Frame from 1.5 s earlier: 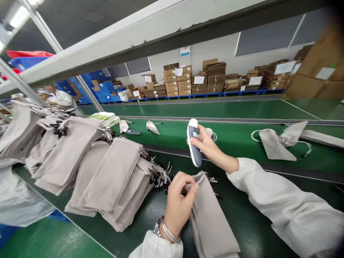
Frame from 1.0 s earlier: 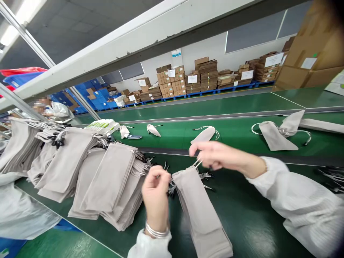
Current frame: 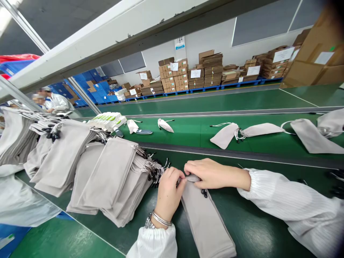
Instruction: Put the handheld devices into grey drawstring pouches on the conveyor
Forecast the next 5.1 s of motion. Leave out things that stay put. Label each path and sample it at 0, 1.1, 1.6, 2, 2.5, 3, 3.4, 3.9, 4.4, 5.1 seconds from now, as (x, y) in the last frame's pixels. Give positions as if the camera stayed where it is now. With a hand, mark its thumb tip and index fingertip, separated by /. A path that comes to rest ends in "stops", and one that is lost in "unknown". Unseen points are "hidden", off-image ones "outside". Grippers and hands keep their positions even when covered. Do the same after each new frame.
grey and white handheld device: (144, 132) (144, 132) (144, 132) (144, 132) (144, 132) (170, 131) hidden hidden hidden hidden
grey drawstring pouch: (207, 217) (202, 214) (201, 214) (201, 214) (196, 204) (196, 203) (208, 226) (208, 214) (211, 178) (220, 131)
grey and white handheld device: hidden (120, 135) (120, 135) (120, 135) (120, 135) (120, 135) (120, 135) (120, 135) (120, 135) (165, 135)
grey drawstring pouch: hidden hidden hidden hidden hidden hidden hidden outside outside (201, 212)
left hand: (184, 179)/(185, 181) (185, 180)/(187, 180) (186, 182)/(188, 183) (187, 183)/(189, 182) (187, 183)/(188, 186) (188, 183)/(192, 185) (198, 184)/(198, 188) (186, 173)/(186, 178) (169, 172)/(165, 167) (183, 185)/(186, 186)
right hand: (198, 182)/(190, 177) (194, 174)/(199, 176) (193, 176)/(199, 176) (193, 177)/(199, 178) (174, 144)/(171, 140) (179, 138)/(175, 127) (192, 151)/(196, 133) (194, 156)/(186, 166) (229, 121)/(234, 121) (168, 139)/(168, 135)

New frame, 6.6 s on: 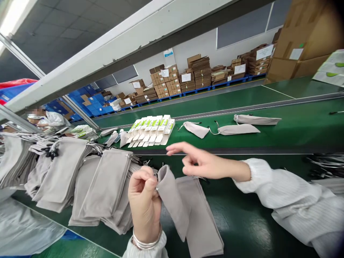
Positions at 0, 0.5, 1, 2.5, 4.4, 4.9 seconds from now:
grey drawstring pouch: (173, 201) (178, 167) (256, 122) stops
grey drawstring pouch: (202, 219) (202, 219) (202, 219) (194, 205) (193, 189) (195, 189)
left hand: (154, 174)/(149, 182) (151, 174)/(146, 168) (183, 191)/(187, 183) (182, 193)/(187, 183) (189, 194)/(188, 182) (189, 193)/(189, 181)
right hand: (186, 168)/(171, 152) (208, 125)/(209, 122) (200, 124)/(200, 113) (186, 164)/(183, 166) unknown

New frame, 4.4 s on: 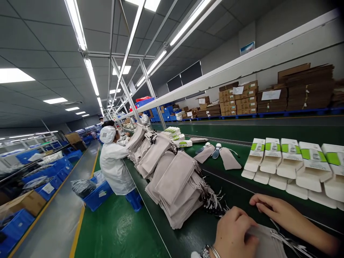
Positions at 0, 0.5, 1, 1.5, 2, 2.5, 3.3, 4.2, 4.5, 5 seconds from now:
grey and white handheld device: (216, 151) (216, 151) (216, 151) (238, 150) hidden hidden hidden hidden hidden hidden
grey drawstring pouch: (268, 244) (270, 247) outside (264, 254) outside (262, 253) outside stops
grey and white handheld device: (201, 149) (201, 149) (201, 149) (201, 149) (201, 149) (201, 149) (245, 159) (273, 175) hidden hidden
grey drawstring pouch: hidden hidden hidden hidden hidden outside outside outside (257, 255) outside
left hand: (256, 244)/(259, 228) (257, 243)/(261, 227) (238, 224)/(244, 225) (239, 217)/(245, 227) (248, 221)/(248, 226) (247, 204)/(244, 208) (232, 218)/(241, 217) (249, 215)/(241, 217) (242, 201)/(236, 204) (239, 214)/(244, 210)

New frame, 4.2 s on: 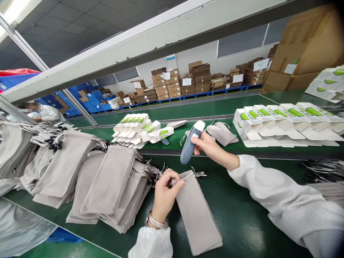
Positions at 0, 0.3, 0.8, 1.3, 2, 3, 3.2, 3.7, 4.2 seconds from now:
grey drawstring pouch: (198, 211) (189, 207) (219, 133) (280, 122) (280, 122) (280, 122) (280, 122) hidden hidden
grey and white handheld device: (165, 141) (165, 141) (165, 141) (176, 139) (202, 132) hidden hidden hidden hidden
grey drawstring pouch: hidden (212, 233) (212, 233) (196, 208) (208, 209) (214, 137) (237, 129) (237, 129) hidden
left hand: (182, 180)/(178, 184) (176, 172)/(173, 177) (178, 182)/(180, 177) (174, 185)/(178, 183) (184, 181)/(185, 182) (175, 172)/(170, 168) (180, 178)/(179, 173) (180, 190)/(184, 181) (185, 191)/(185, 180)
right hand: (188, 139)/(191, 138) (187, 169)/(183, 169) (215, 108)/(221, 96) (176, 143)/(180, 139) (200, 138)/(195, 128) (239, 92)/(238, 94) (217, 103)/(216, 97) (178, 174)/(178, 178) (178, 174)/(180, 179)

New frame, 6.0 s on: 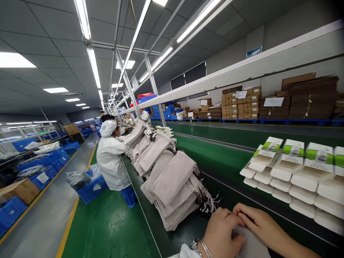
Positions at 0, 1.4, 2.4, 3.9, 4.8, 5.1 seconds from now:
left hand: (245, 243)/(245, 227) (247, 244)/(245, 227) (245, 242)/(243, 225) (244, 241)/(243, 226) (237, 236)/(242, 226) (235, 233)/(243, 225)

